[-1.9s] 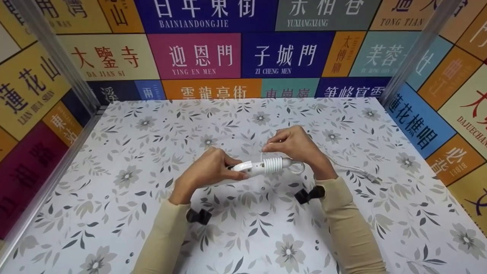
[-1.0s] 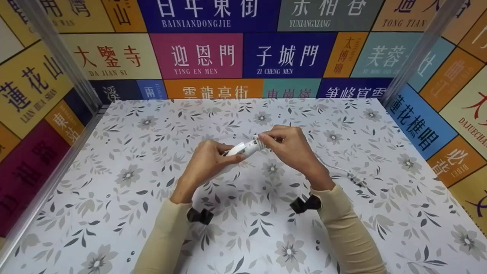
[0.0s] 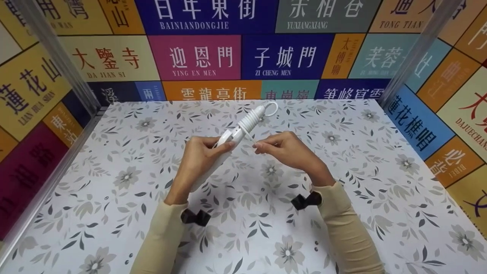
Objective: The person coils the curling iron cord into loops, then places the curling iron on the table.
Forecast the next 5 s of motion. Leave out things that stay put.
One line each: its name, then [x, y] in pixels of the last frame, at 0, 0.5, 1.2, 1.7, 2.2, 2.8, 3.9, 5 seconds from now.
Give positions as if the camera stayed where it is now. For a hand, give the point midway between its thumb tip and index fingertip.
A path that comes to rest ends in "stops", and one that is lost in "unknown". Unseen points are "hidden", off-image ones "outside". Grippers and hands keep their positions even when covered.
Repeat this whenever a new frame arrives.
white curling iron with cord: [232, 140] [238, 141] [247, 150] [250, 164] [250, 170] [246, 162] [235, 140] [231, 135]
left hand: [237, 139] [241, 142] [247, 151] [251, 165] [252, 170] [249, 164] [239, 139] [236, 134]
right hand: [260, 144] [265, 146] [270, 139] [269, 145] [267, 149] [263, 146] [260, 139] [263, 146]

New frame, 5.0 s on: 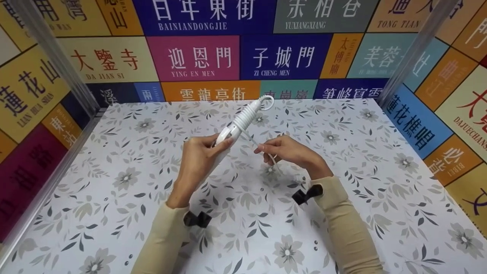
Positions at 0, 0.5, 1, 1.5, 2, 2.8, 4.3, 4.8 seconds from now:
white curling iron with cord: [230, 135] [233, 137] [247, 157] [250, 171] [248, 167] [240, 149] [233, 139] [241, 150]
left hand: [235, 134] [237, 136] [247, 156] [249, 170] [249, 170] [244, 149] [237, 139] [244, 148]

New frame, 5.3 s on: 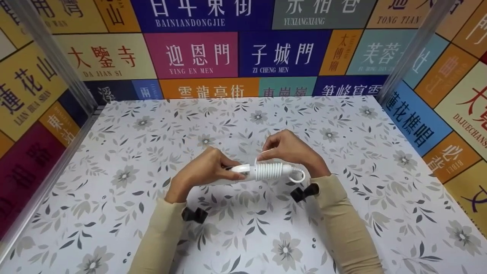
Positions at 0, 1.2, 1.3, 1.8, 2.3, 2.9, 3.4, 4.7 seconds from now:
white curling iron with cord: [248, 171] [244, 161] [242, 159] [237, 153] [234, 150] [234, 151] [234, 153] hidden
left hand: [249, 170] [245, 163] [244, 161] [240, 153] stops
right hand: [265, 153] [258, 146] [257, 144] [255, 141] [251, 146] [244, 151] [245, 148] unknown

